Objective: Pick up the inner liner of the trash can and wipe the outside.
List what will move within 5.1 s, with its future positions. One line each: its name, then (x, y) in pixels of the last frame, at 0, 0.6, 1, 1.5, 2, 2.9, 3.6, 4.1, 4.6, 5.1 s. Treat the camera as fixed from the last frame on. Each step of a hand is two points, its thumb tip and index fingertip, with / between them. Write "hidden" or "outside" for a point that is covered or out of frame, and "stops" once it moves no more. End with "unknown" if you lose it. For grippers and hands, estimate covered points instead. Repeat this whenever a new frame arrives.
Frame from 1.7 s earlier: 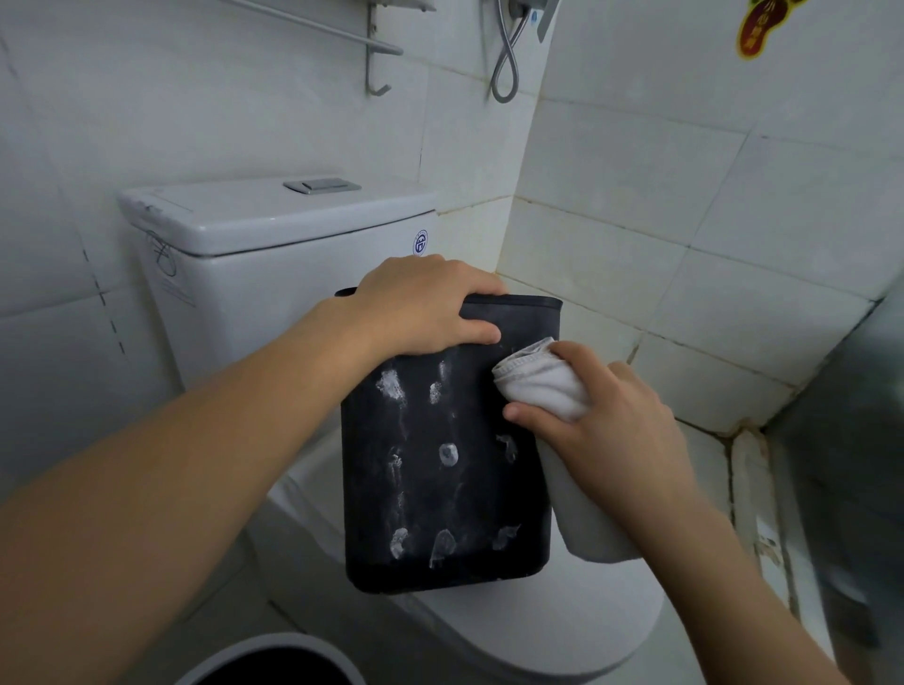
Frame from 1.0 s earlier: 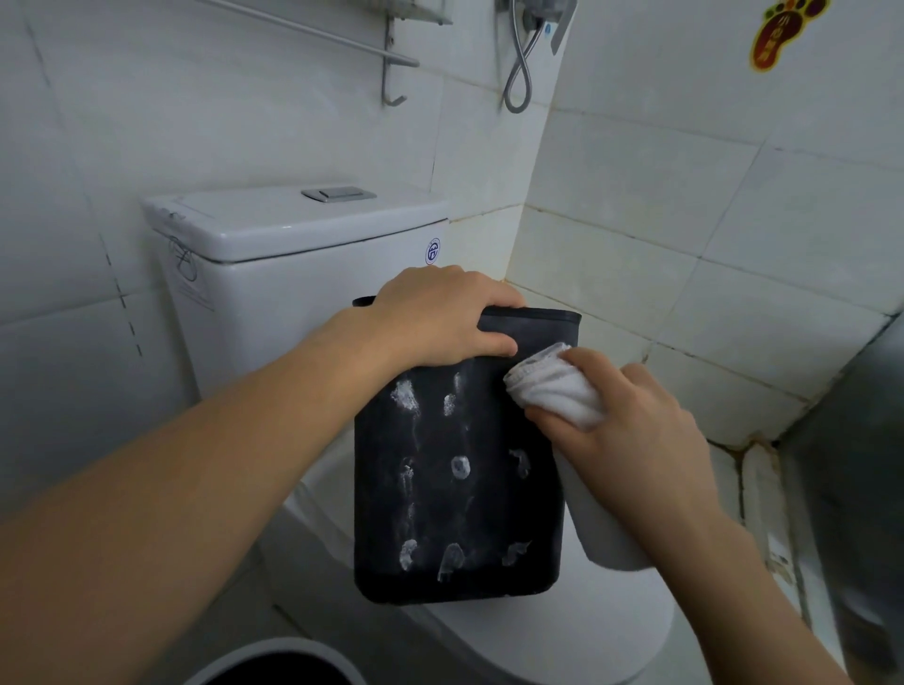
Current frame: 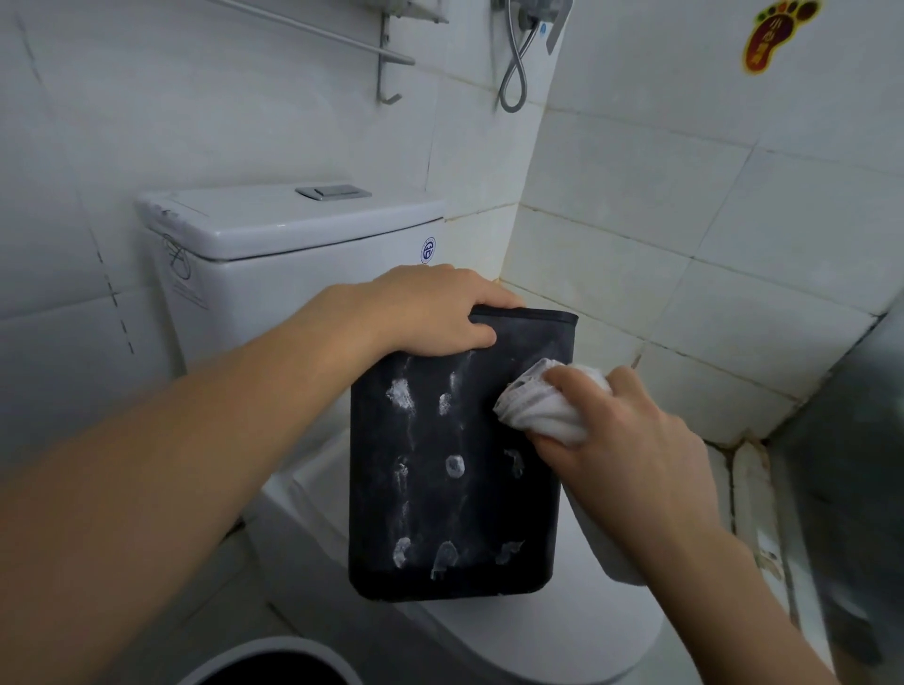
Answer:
white cloth: (565, 435) (550, 433) (552, 431) (542, 424) (555, 413) (582, 384) (558, 428) (599, 445) (566, 458) (562, 418)
left hand: (494, 328)/(529, 296) (492, 327)/(527, 297) (491, 328)/(522, 294) (491, 327)/(522, 294) (495, 326)/(526, 293) (501, 328)/(534, 292) (495, 325)/(525, 291) (500, 371)/(511, 296) (495, 366)/(504, 288) (495, 365)/(506, 293)
right hand: (535, 433)/(550, 392) (518, 422)/(533, 378) (523, 421)/(540, 375) (516, 416)/(530, 373) (527, 396)/(542, 351) (556, 353)/(573, 311) (529, 403)/(542, 360) (564, 414)/(576, 370) (538, 450)/(549, 410) (539, 397)/(549, 358)

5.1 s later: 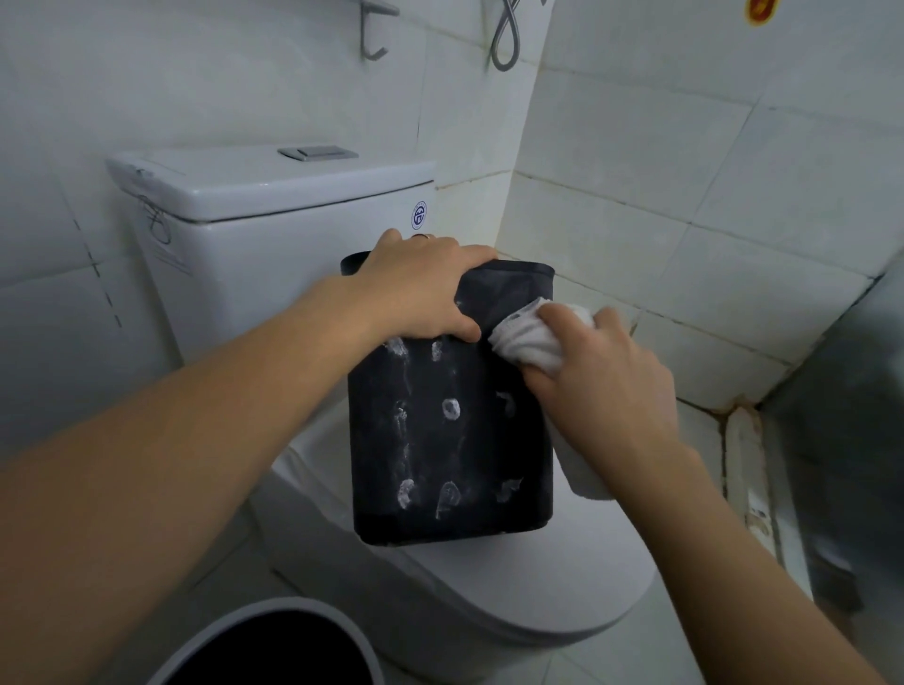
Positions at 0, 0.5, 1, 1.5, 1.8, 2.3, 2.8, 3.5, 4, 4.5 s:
white cloth: (555, 377) (552, 389) (557, 415) (563, 456) (557, 397) (555, 406) (587, 412) (557, 425) (569, 396) (572, 405)
right hand: (533, 356)/(542, 317) (524, 370)/(534, 330) (522, 395)/(531, 350) (535, 446)/(540, 398) (533, 384)/(544, 340) (526, 401)/(533, 350) (558, 404)/(571, 360) (525, 419)/(533, 369) (537, 375)/(551, 324) (539, 376)/(556, 330)

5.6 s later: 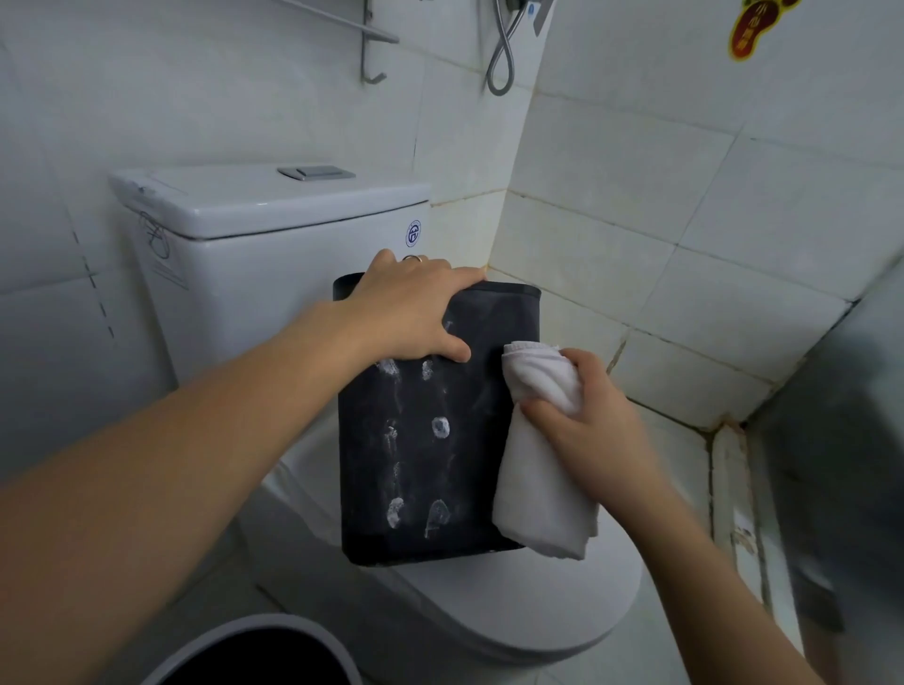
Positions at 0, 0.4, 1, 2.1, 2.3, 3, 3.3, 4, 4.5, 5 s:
white cloth: (544, 452) (530, 411) (523, 413) (513, 437) (505, 447) (510, 449) (520, 449) (523, 449) (523, 444) (548, 459)
left hand: (478, 348)/(487, 271) (481, 349)/(490, 277) (481, 348)/(491, 277) (481, 348)/(490, 274) (480, 347)/(487, 274) (475, 345)/(481, 272) (474, 345)/(482, 273) (479, 391)/(490, 275) (476, 389)/(482, 274) (483, 394)/(463, 280)
right hand: (529, 394)/(552, 350) (527, 386)/(589, 319) (474, 436)/(499, 370) (489, 406)/(529, 374) (486, 426)/(502, 398) (452, 476)/(475, 403) (483, 470)/(490, 405) (472, 460)/(523, 370) (485, 452)/(506, 386) (522, 446)/(525, 392)

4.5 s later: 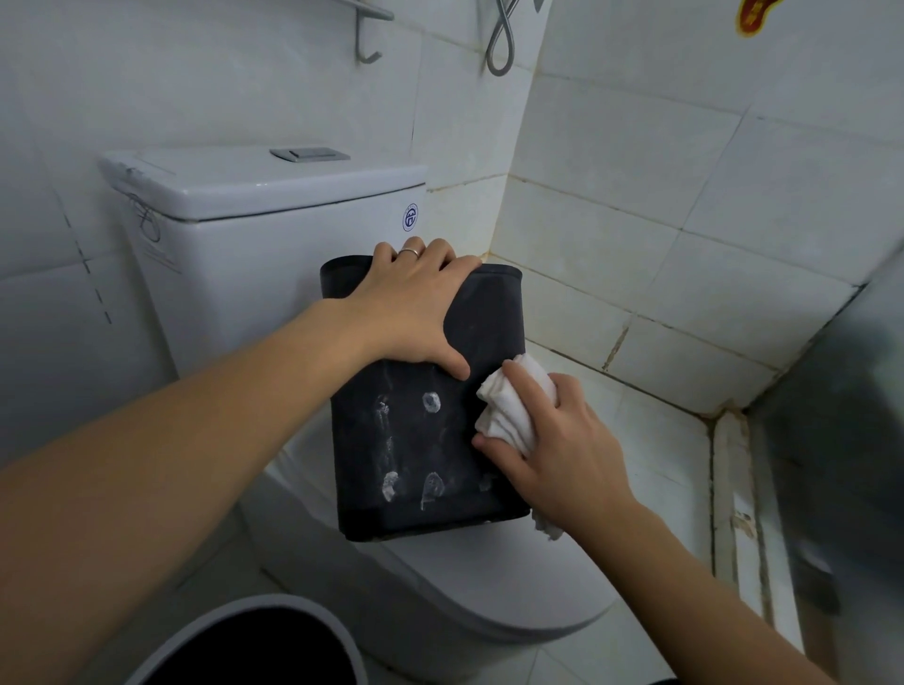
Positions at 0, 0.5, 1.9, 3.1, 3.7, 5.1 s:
white cloth: (518, 427) (543, 442) (508, 507) (498, 516) (505, 507) (486, 501)
left hand: (472, 373)/(478, 256) (480, 378)/(459, 263) (473, 380)/(449, 270) (473, 382)/(449, 271) (475, 382)/(449, 275) (403, 370)/(398, 280)
right hand: (480, 435)/(502, 370) (518, 429)/(522, 375) (492, 532)/(489, 481) (486, 548)/(473, 492) (485, 518)/(473, 466) (457, 494)/(470, 430)

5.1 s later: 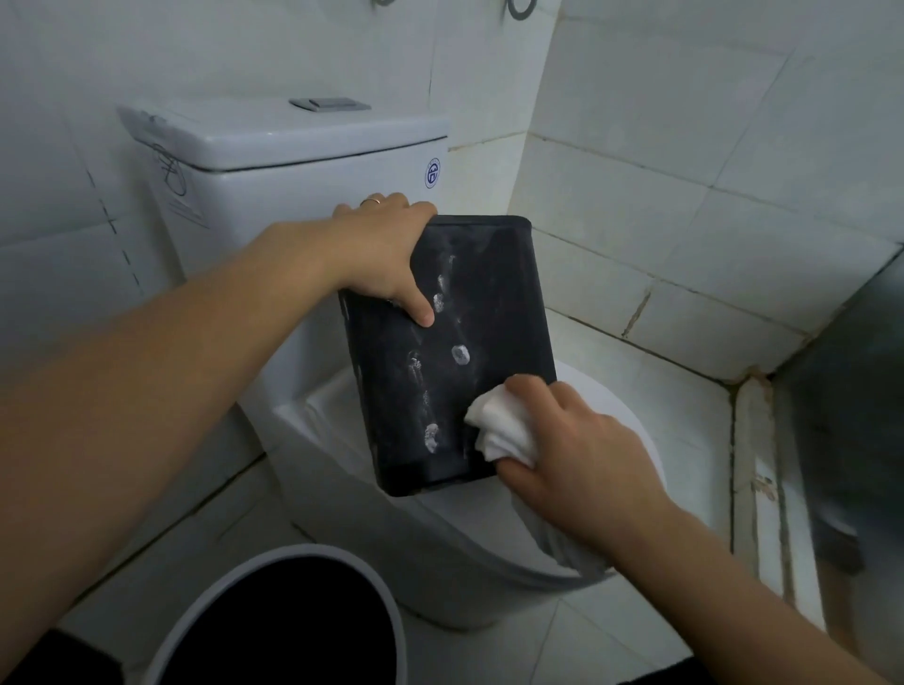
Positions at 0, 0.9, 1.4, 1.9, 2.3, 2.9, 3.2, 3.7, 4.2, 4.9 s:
white cloth: (521, 452) (490, 482) (508, 457) (513, 455) (537, 423) (522, 427) (514, 425) (494, 394) (505, 410) (490, 403)
left hand: (434, 326)/(426, 234) (434, 325)/(422, 233) (435, 325)/(423, 233) (435, 327)/(428, 236) (441, 328)/(439, 232) (442, 331)/(442, 231) stops
right hand: (493, 445)/(504, 384) (473, 511)/(465, 432) (491, 479)/(483, 400) (498, 475)/(484, 399) (514, 419)/(512, 353) (505, 432)/(498, 362) (498, 433)/(491, 364) (478, 403)/(477, 339) (463, 393)/(489, 331) (451, 362)/(493, 339)

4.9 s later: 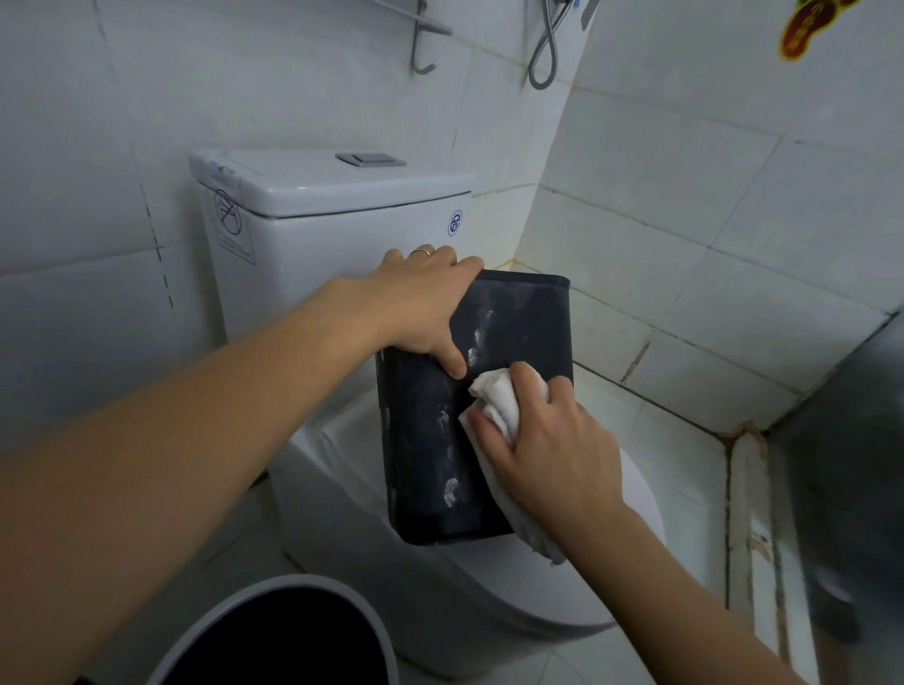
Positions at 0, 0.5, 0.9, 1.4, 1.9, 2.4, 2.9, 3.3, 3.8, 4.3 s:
white cloth: (506, 446) (511, 453) (515, 434) (517, 435) (517, 427) (513, 428) (519, 415) (535, 416) (543, 412) (496, 407)
left hand: (466, 377)/(470, 281) (465, 377)/(470, 280) (466, 376)/(470, 280) (463, 376)/(469, 278) (466, 377)/(471, 280) (467, 377)/(474, 279) (467, 379)/(475, 280) (467, 379)/(473, 280) (471, 359)/(485, 264) (457, 363)/(493, 292)
right hand: (472, 406)/(510, 385) (470, 429)/(512, 401) (487, 403)/(517, 376) (487, 412)/(513, 377) (489, 404)/(517, 369) (483, 410)/(511, 376) (489, 384)/(520, 354) (509, 386)/(542, 357) (518, 374)/(552, 348) (466, 383)/(500, 342)

